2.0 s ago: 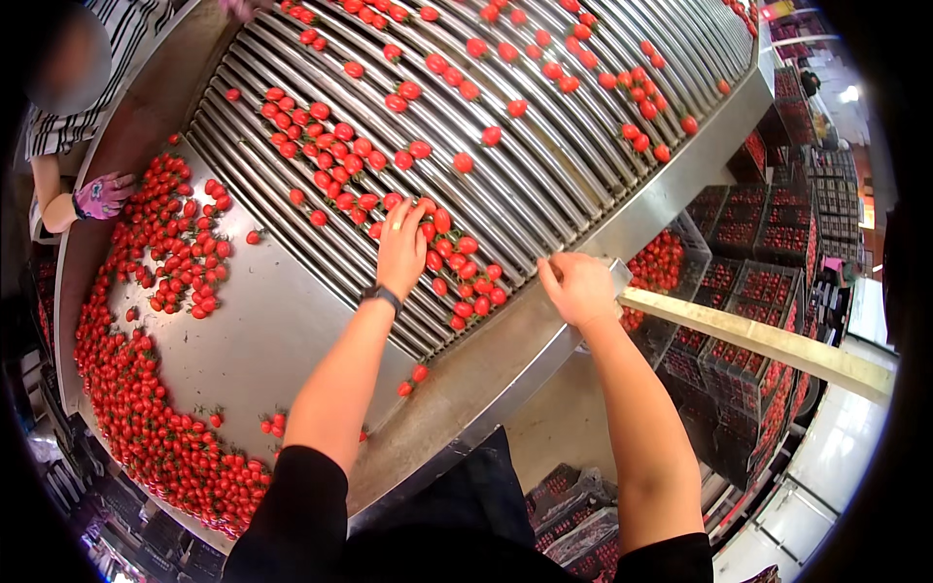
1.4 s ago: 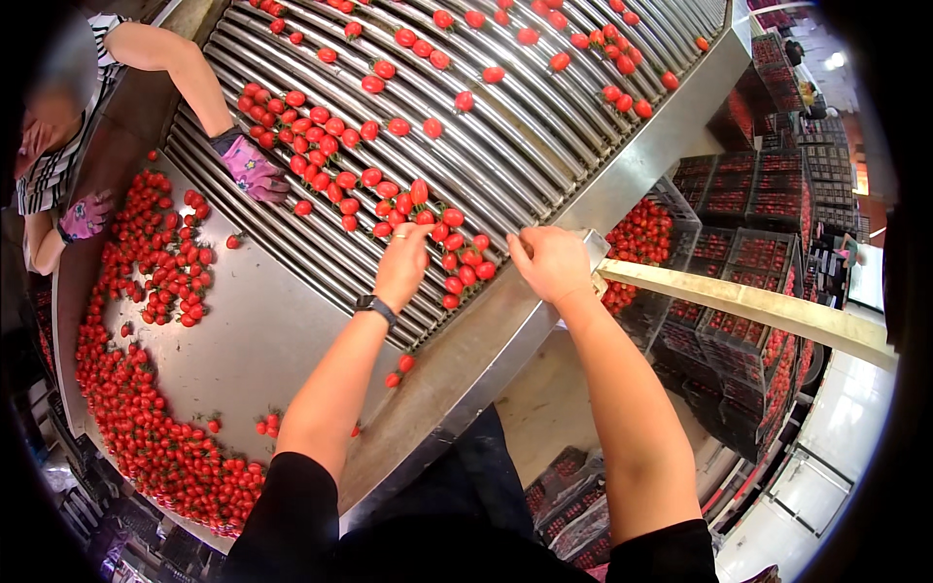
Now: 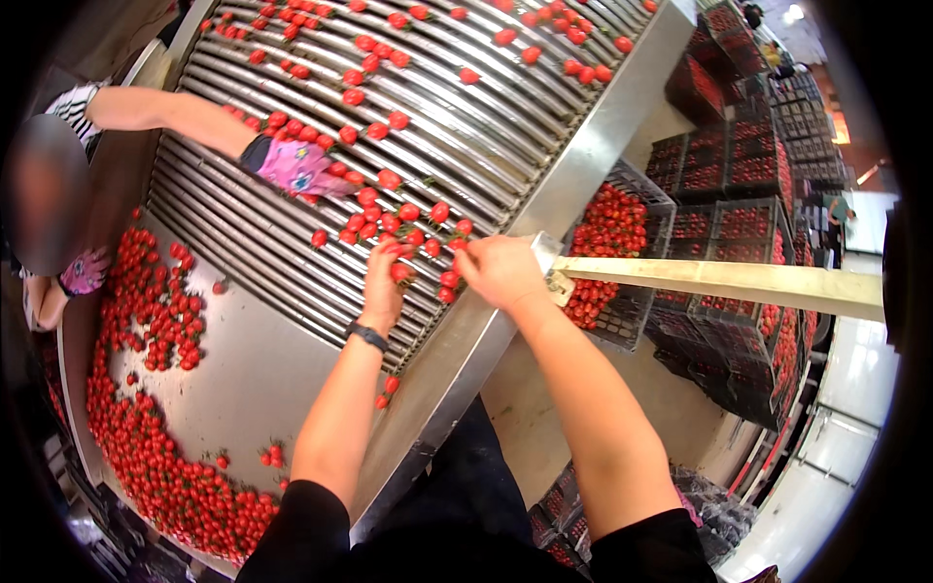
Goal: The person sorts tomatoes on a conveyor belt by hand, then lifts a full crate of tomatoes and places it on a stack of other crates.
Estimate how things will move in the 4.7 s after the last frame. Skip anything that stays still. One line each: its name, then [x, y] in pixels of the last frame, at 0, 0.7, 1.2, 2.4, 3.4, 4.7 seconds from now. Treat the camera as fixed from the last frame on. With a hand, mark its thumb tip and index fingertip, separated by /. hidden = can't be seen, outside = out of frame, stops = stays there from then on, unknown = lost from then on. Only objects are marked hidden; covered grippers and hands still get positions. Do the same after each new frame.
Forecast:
bunch of red cherry tomatoes: hidden hidden [284, 527] [296, 418] [302, 361] [338, 330]
left hand: [391, 249]/[395, 239] [310, 378]/[292, 361] [266, 532]/[269, 548] [305, 394]/[306, 405] [272, 283]/[266, 273] [358, 315]/[343, 302]
right hand: [462, 253]/[480, 263] [453, 260]/[473, 267] [507, 240]/[520, 223] [487, 250]/[498, 242] [479, 266]/[489, 264] [465, 269]/[474, 270]

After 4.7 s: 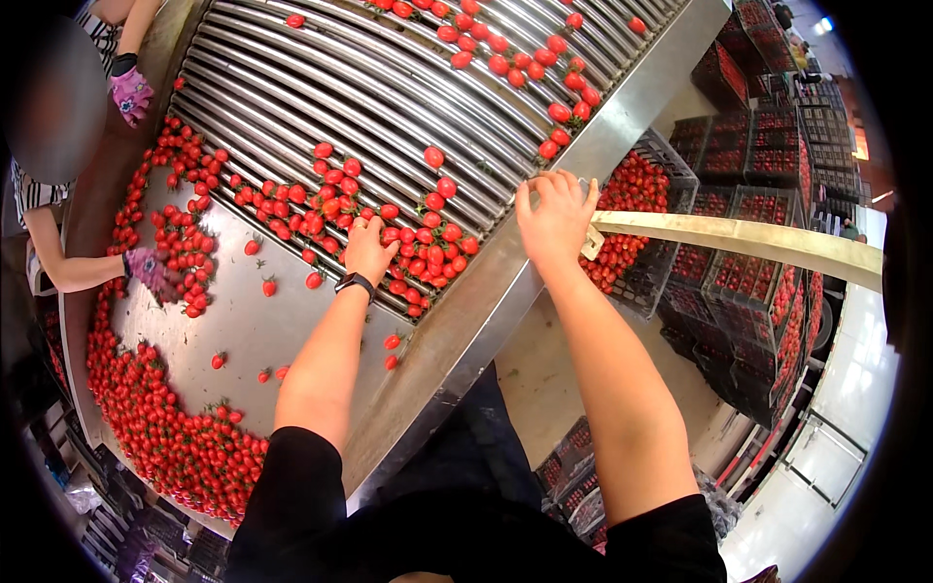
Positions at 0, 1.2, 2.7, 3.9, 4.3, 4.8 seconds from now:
red cherry tomato: hidden [398, 224] [608, 167] hidden hidden hidden
red cherry tomato: hidden hidden hidden [479, 166] [595, 285] hidden
left hand: [395, 244]/[379, 229] [413, 220]/[402, 219] [592, 193]/[581, 170] [331, 409]/[313, 402] [330, 415]/[317, 409] [298, 455]/[285, 457]
right hand: [526, 188]/[534, 191] [516, 193]/[524, 198] [522, 195]/[539, 182] [481, 188]/[481, 171] [606, 283]/[589, 286] [510, 244]/[519, 217]

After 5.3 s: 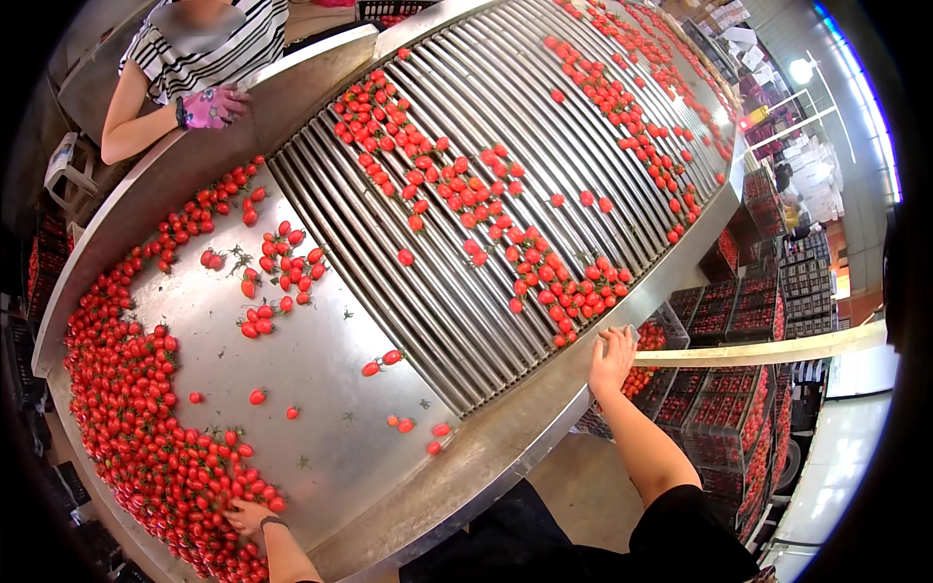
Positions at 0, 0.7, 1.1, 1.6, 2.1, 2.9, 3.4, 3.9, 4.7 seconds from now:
left hand: [228, 499]/[220, 512] [254, 352]/[232, 341] [354, 285]/[342, 266] [408, 384]/[390, 364] [342, 409]/[328, 394] [372, 296]/[369, 286] [427, 398]/[431, 391] [402, 383]/[401, 374] [408, 328]/[398, 329]
right hand: [598, 344]/[604, 337] [588, 355]/[591, 347] [580, 361]/[583, 353] [576, 363]/[578, 356] [571, 363]/[572, 356] [555, 365]/[557, 362] [548, 365]/[548, 363] [541, 368]/[540, 365] [528, 377]/[529, 375]

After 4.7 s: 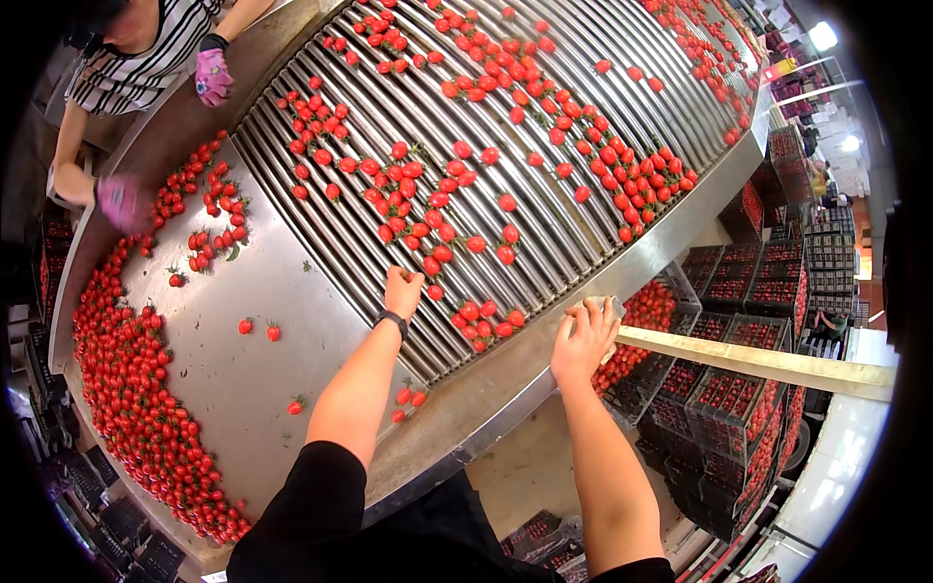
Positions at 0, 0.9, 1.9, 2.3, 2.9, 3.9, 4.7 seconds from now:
left hand: [418, 274]/[407, 277] [557, 219]/[555, 219] [188, 436]/[171, 437] [228, 358]/[208, 344] [321, 356]/[309, 334] [257, 338]/[242, 326] unknown
right hand: [571, 321]/[571, 318] [545, 332]/[552, 322] [535, 341]/[534, 340] [537, 343]/[535, 344] [534, 353]/[530, 353] [283, 244]/[280, 239] [348, 281]/[346, 266]

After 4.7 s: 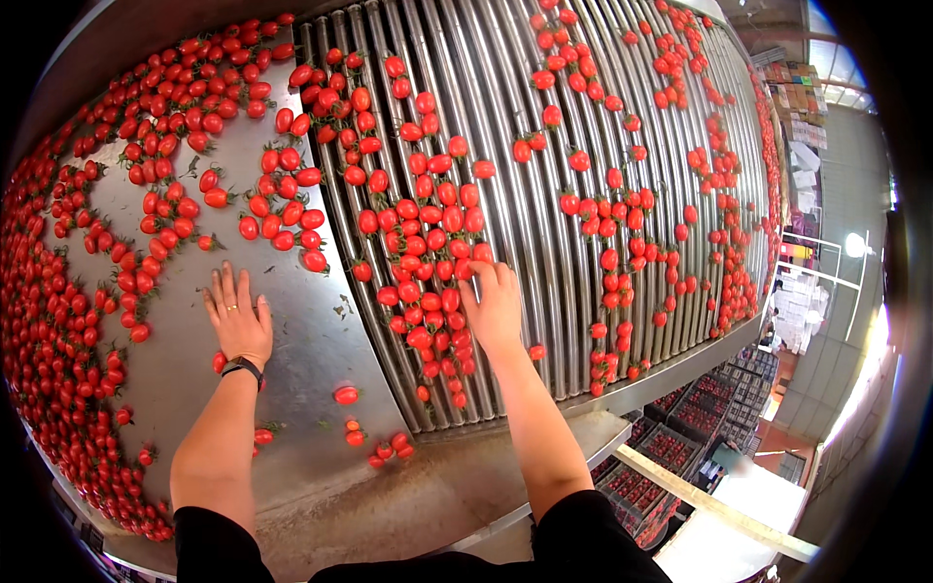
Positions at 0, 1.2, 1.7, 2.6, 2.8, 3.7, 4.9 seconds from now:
red cherry tomato: hidden hidden [433, 284] [547, 388] [677, 425] hidden hidden
right hand: [467, 285]/[476, 265] [480, 372]/[456, 345] [449, 323]/[434, 295] [553, 392]/[566, 364] [671, 424]/[694, 416] [579, 399]/[580, 405] [563, 392]/[556, 401]

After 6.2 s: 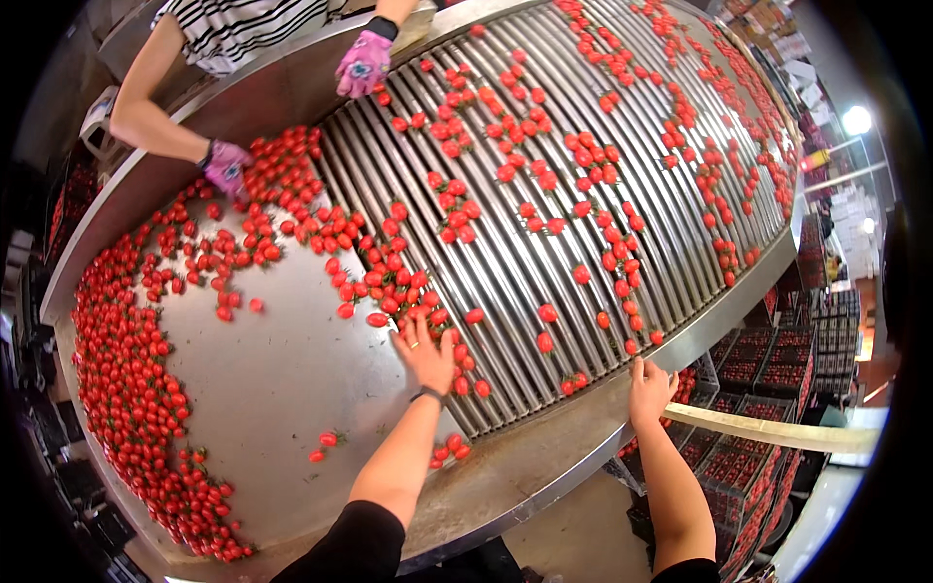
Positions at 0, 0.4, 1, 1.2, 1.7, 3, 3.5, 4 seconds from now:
left hand: [447, 334]/[421, 314] [377, 311]/[358, 299] [456, 429]/[454, 403] [392, 430]/[379, 412] [393, 449]/[383, 436] [427, 377]/[420, 375] [504, 377]/[500, 353] [185, 487]/[166, 489]
right hand: [639, 360]/[639, 373] [625, 363]/[625, 372] [615, 368]/[616, 379] [606, 367]/[607, 378] [596, 371]/[595, 386] [559, 377]/[557, 390] [560, 379]/[559, 392] [580, 380]/[585, 383]

